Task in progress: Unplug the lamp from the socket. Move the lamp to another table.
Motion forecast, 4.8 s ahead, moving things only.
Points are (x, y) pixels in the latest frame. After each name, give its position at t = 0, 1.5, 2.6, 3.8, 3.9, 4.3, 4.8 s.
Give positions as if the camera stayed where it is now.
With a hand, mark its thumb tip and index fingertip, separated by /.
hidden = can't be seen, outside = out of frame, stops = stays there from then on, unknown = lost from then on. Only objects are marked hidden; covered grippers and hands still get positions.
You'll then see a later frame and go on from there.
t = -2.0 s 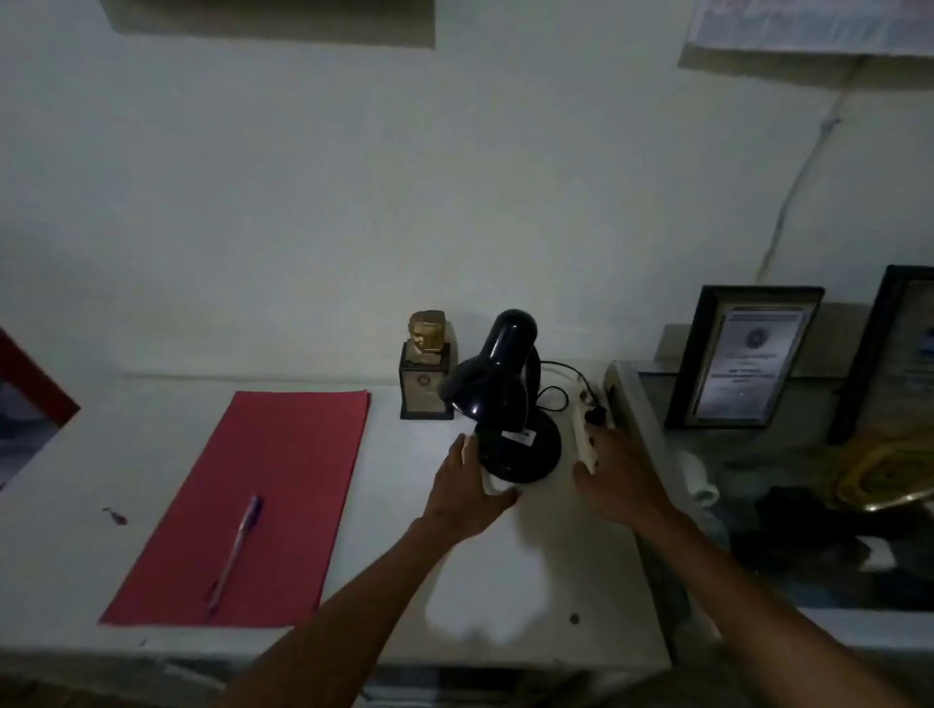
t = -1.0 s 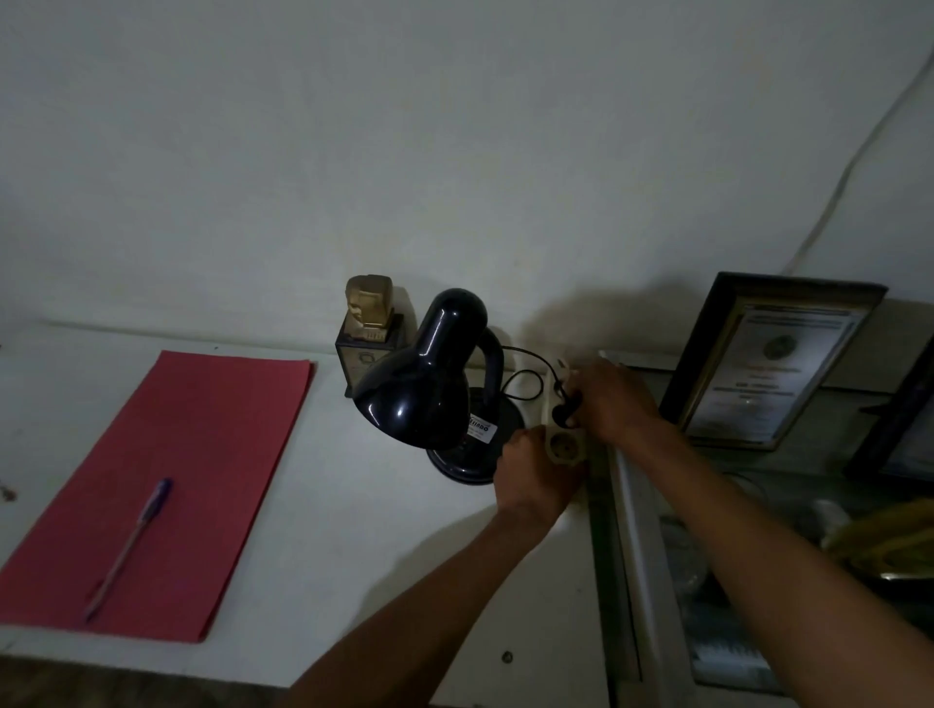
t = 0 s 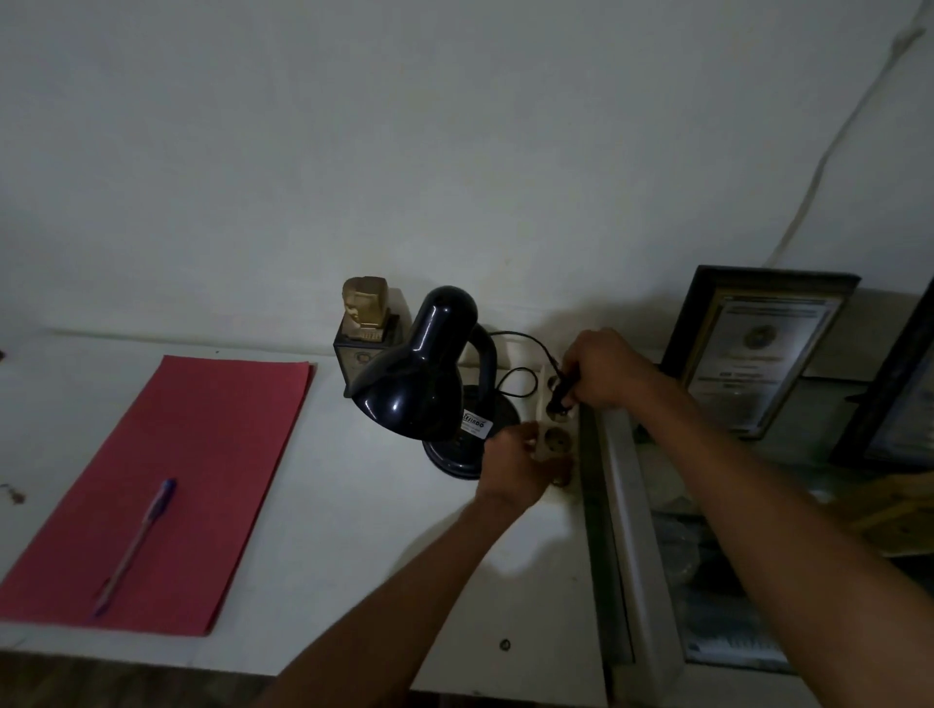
black desk lamp: (441, 387) (441, 387) (447, 373) outside outside hidden hidden
black lamp plug with cord: (562, 394) (478, 251) (300, 481) outside outside outside outside
left hand: (565, 459)/(551, 439) (490, 211)/(465, 221) (309, 461)/(329, 446) outside outside outside outside
right hand: (559, 408)/(566, 381) (482, 231)/(495, 212) (415, 463)/(487, 395) outside outside outside unknown

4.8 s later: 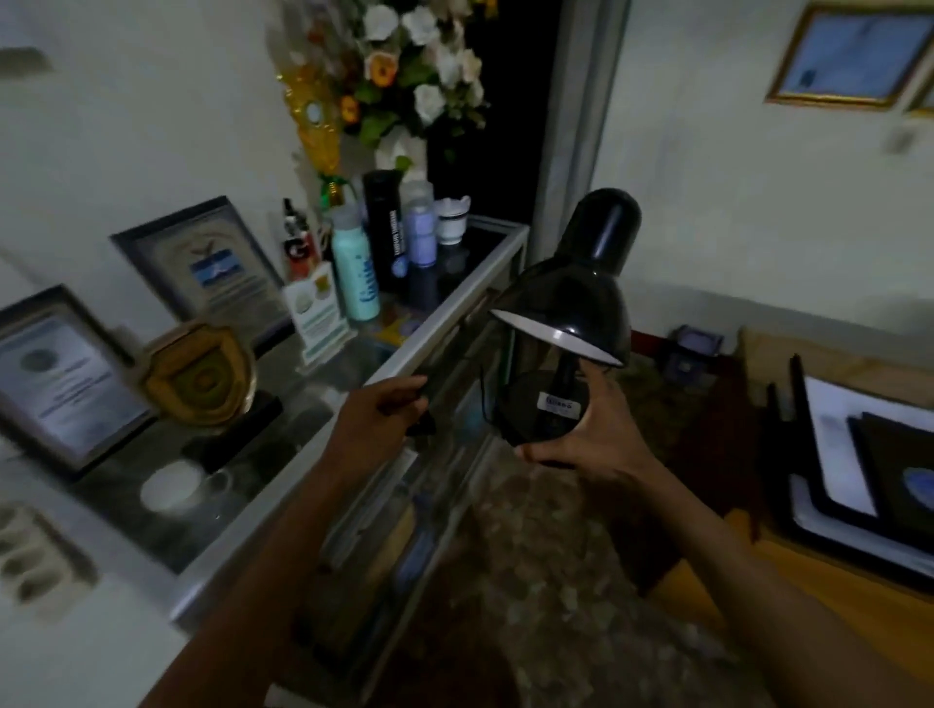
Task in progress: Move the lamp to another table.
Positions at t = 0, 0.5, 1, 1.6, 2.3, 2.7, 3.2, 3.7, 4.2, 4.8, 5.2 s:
black desk lamp: (565, 321) (665, 240) (721, 192) (761, 164) (882, 165) outside outside outside outside outside outside
black lamp plug with cord: (420, 423) (543, 294) (612, 227) (681, 198) (810, 190) (928, 187) outside outside outside outside outside
left hand: (421, 400)/(425, 380) (545, 283)/(544, 271) (616, 215)/(617, 209) (688, 191)/(693, 186) (817, 186)/(826, 183) outside outside outside outside outside outside
right hand: (518, 448)/(563, 358) (615, 330)/(651, 288) (672, 259)/(711, 233) (715, 214)/(764, 207) (826, 207)/(886, 208) (933, 203)/outside outside outside outside outside outside

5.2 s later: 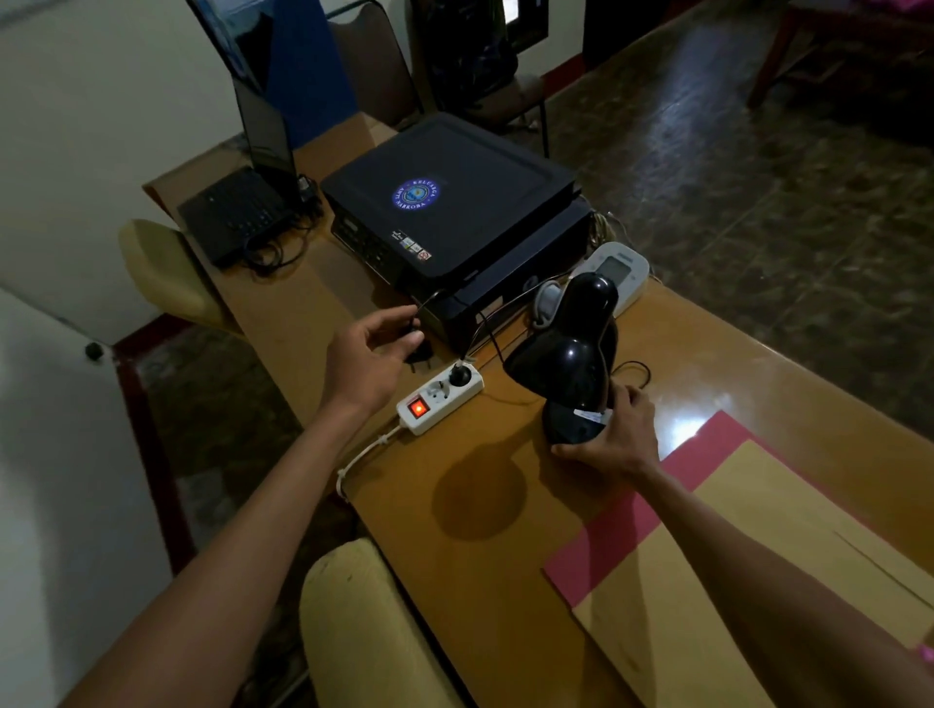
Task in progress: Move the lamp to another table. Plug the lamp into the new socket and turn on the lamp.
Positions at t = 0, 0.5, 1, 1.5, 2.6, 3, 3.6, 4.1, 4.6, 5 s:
black desk lamp: (572, 362) (576, 374) (589, 366) (592, 369) (603, 376) (603, 376) (603, 376) (603, 376) (595, 370) (634, 382)
black lamp plug with cord: (417, 350) (410, 368) (405, 395) (407, 418) (404, 389) (428, 382) (437, 390) stops
left hand: (415, 335)/(414, 309) (407, 356)/(407, 330) (404, 382)/(405, 354) (405, 404)/(407, 377) (397, 386)/(406, 368) (419, 382)/(425, 366) (425, 388)/(430, 374) (432, 397)/(432, 372) (573, 429)/(560, 412) (590, 432)/(573, 424)
right hand: (554, 447)/(604, 382) (561, 440)/(609, 371) (571, 433)/(622, 363) (572, 434)/(638, 380) (446, 381)/(454, 329) (476, 377)/(473, 370) (479, 395)/(481, 383) (489, 432)/(493, 400) (580, 441)/(635, 377) (629, 450)/(673, 376)

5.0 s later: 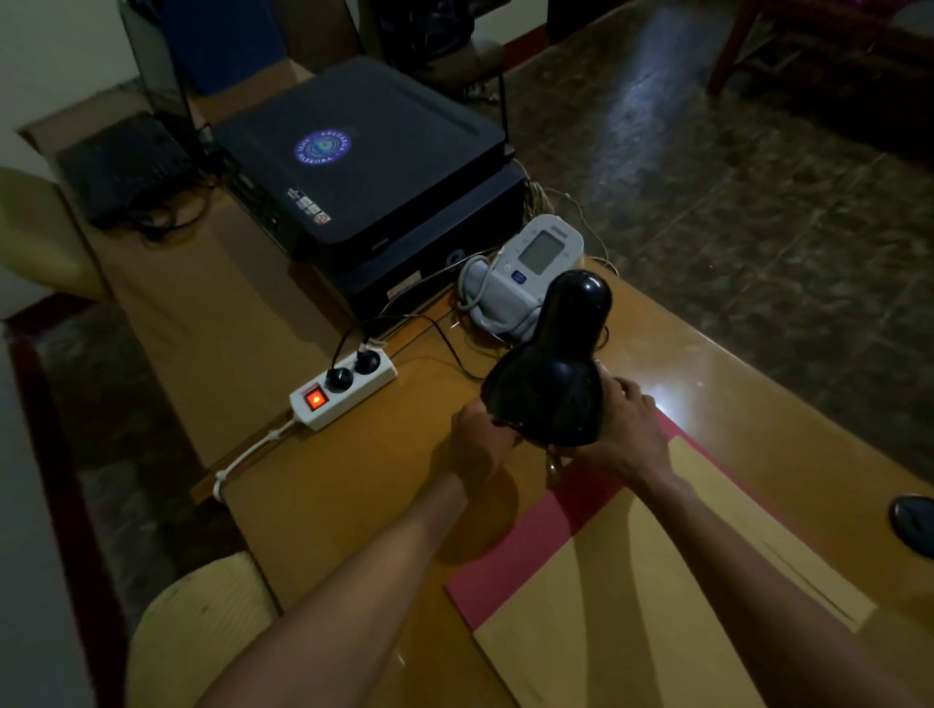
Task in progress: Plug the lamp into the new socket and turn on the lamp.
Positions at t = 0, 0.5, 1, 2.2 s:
black desk lamp: (552, 372) (579, 335) stops
left hand: (510, 428)/(493, 418) (550, 394)/(536, 393) (477, 470)/(470, 426) (456, 496)/(450, 449)
right hand: (548, 448)/(601, 366) (573, 420)/(613, 340) (569, 427)/(583, 378) (585, 430)/(588, 384)

